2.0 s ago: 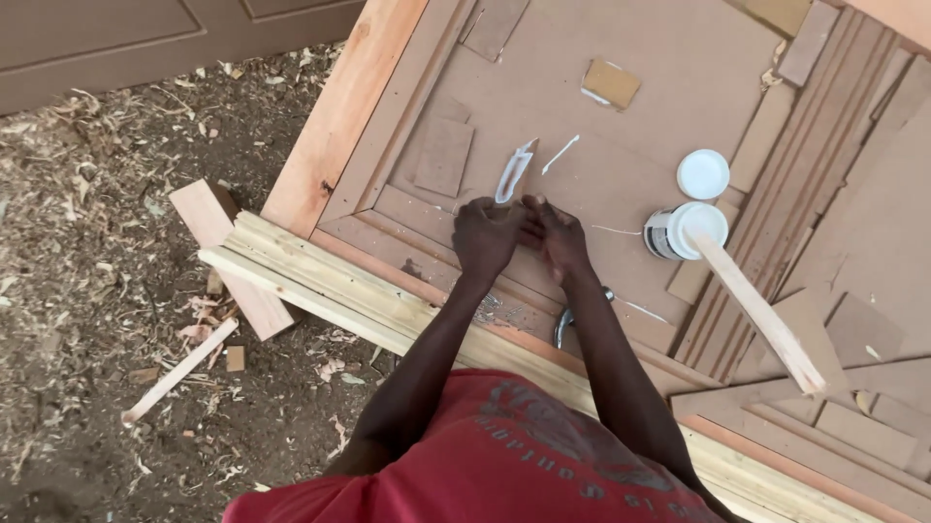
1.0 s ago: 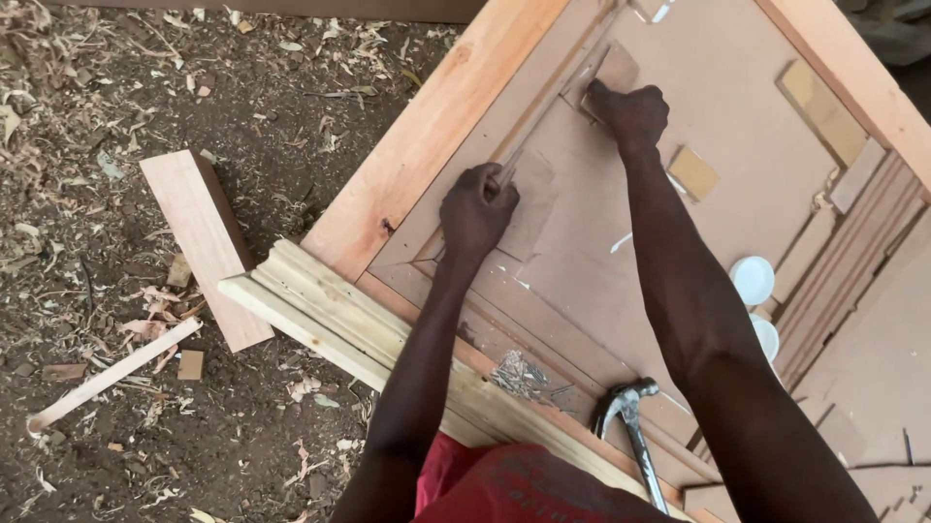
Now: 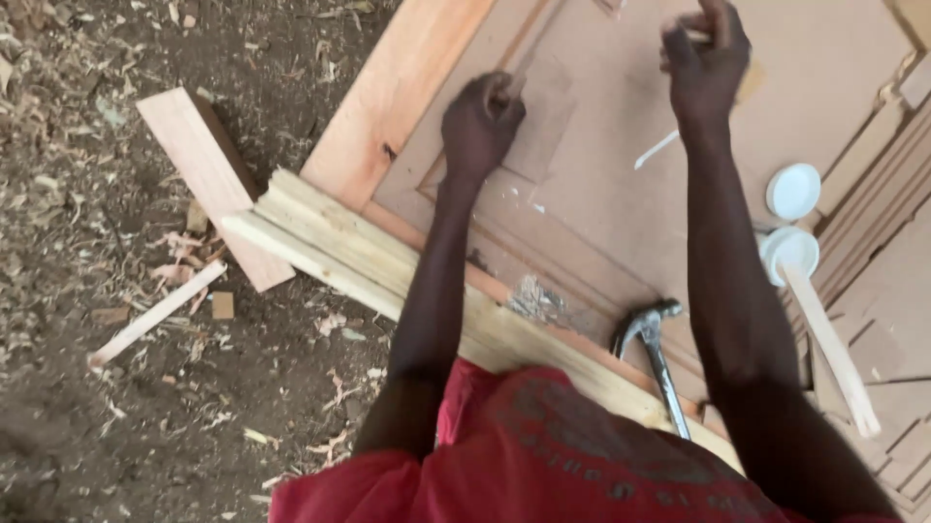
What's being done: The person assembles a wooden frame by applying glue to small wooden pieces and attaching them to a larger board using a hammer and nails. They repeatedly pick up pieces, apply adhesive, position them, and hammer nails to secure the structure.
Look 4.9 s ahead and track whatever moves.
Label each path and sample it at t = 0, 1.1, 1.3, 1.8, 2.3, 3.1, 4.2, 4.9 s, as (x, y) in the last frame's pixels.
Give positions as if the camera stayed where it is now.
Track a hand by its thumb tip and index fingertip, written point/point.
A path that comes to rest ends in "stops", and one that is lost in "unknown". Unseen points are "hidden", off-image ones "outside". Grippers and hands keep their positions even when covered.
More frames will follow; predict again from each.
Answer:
metal claw hammer: (656, 356) (673, 378) (668, 373) (668, 365) (668, 365) (668, 365) (668, 365) (656, 347)
left hand: (519, 104)/(508, 84) (547, 289)/(548, 284) (550, 286)/(555, 291) (534, 327)/(547, 318) (503, 336)/(492, 323) (484, 322)/(506, 314) (543, 297)/(555, 292) (606, 217)/(613, 206)
right hand: (669, 23)/(689, 8) (681, 401)/(693, 391) (676, 397)/(693, 388) (601, 336)/(603, 334) (591, 317)/(586, 316) (561, 306)/(554, 313) (566, 308)/(564, 304) (687, 379)/(709, 367)

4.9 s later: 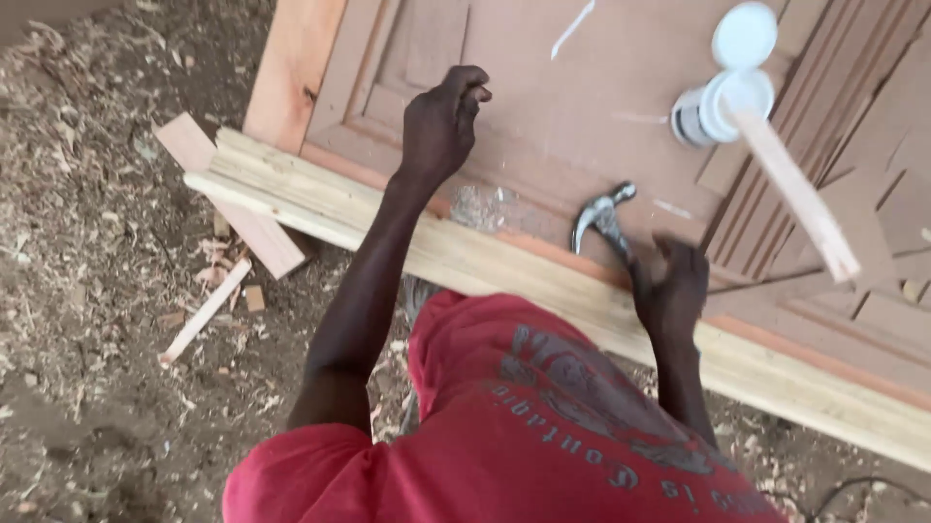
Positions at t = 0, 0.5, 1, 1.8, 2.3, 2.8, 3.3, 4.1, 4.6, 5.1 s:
metal claw hammer: (618, 244) (622, 195) outside outside outside outside outside outside outside outside
left hand: (477, 93)/(483, 82) outside outside outside outside outside outside outside stops
right hand: (631, 255)/(655, 240) (628, 196)/(600, 200) outside outside outside outside outside outside outside outside

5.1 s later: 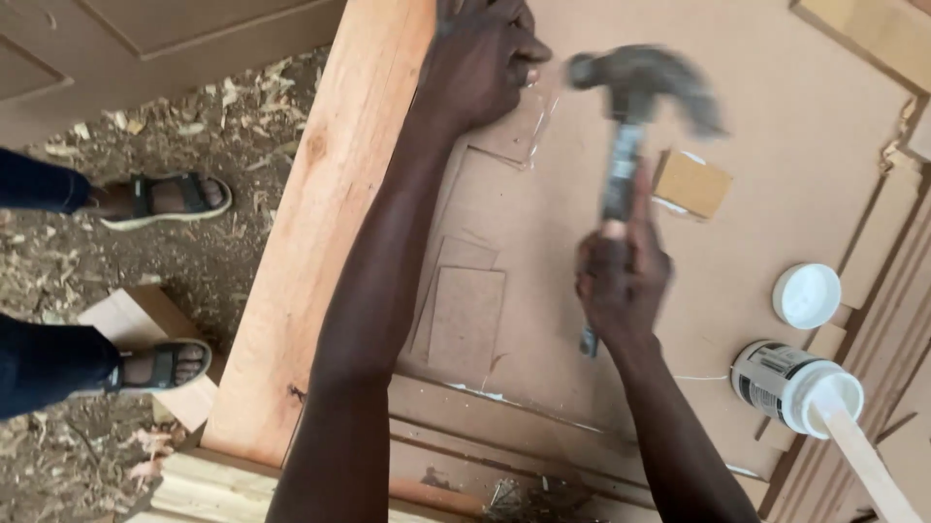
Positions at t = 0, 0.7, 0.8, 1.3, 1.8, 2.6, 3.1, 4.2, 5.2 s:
metal claw hammer: (620, 182) (576, 197) (589, 174) (615, 235) outside outside outside outside (604, 189)
left hand: (526, 63)/(538, 68) (518, 52)/(541, 54) (523, 48)/(544, 49) (522, 52)/(544, 57) (469, 112)/(488, 72) outside/(473, 510) (503, 505)/(490, 502) (493, 466)/(511, 452) (506, 94)/(513, 101)
right hand: (611, 227)/(638, 177) (590, 248)/(593, 257) (595, 211)/(621, 156) (607, 278)/(624, 224) outside outside outside outside (613, 218)/(617, 167)

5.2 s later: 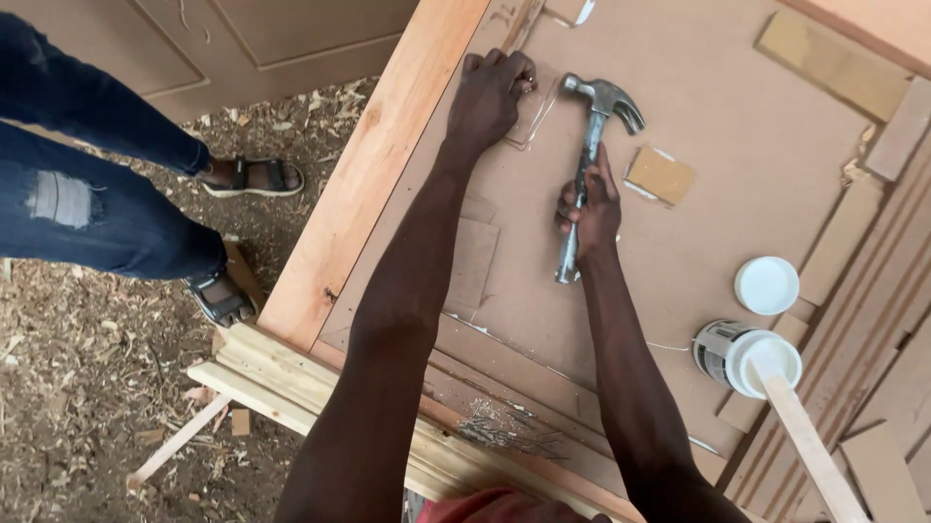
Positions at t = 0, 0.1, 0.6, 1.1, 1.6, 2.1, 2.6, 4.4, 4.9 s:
metal claw hammer: (589, 157) (585, 156) (588, 149) (599, 149) (573, 127) (563, 114) (561, 122) (638, 262) (630, 354)
left hand: (521, 83)/(525, 87) (519, 80)/(523, 86) (522, 81)/(525, 82) (528, 82)/(525, 82) (525, 81)/(527, 83) (497, 92)/(517, 33) (492, 92)/(514, 35) (497, 82)/(507, 30) (508, 70)/(494, 32)
right hand: (591, 173)/(604, 145) (582, 175)/(597, 141) (585, 167)/(597, 137) (588, 170)/(618, 130) (567, 145)/(592, 105) (563, 135)/(583, 94) (567, 148)/(575, 100) (615, 282)/(654, 239) unknown

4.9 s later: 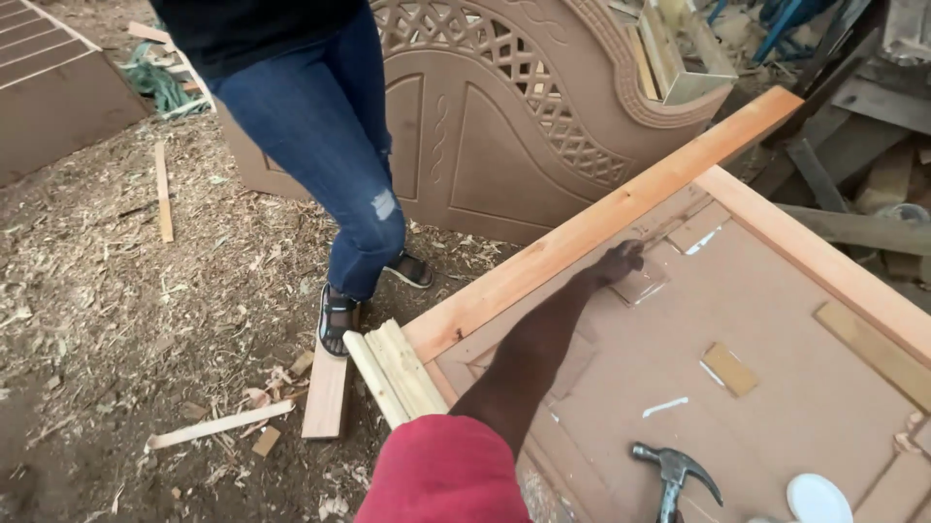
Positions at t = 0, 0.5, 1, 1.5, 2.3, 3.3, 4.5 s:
metal claw hammer: (705, 493) outside outside outside (704, 331) (684, 497) outside
long thin brown wooden strip: (599, 298) (599, 298) (599, 298) (599, 298) (599, 298) (599, 298) (629, 434)
left hand: (648, 263)/(643, 242) (541, 371)/(549, 344) (561, 388)/(553, 361) (552, 374)/(550, 361) (552, 369)/(554, 354) (549, 368)/(553, 355) (609, 447)/(584, 395)

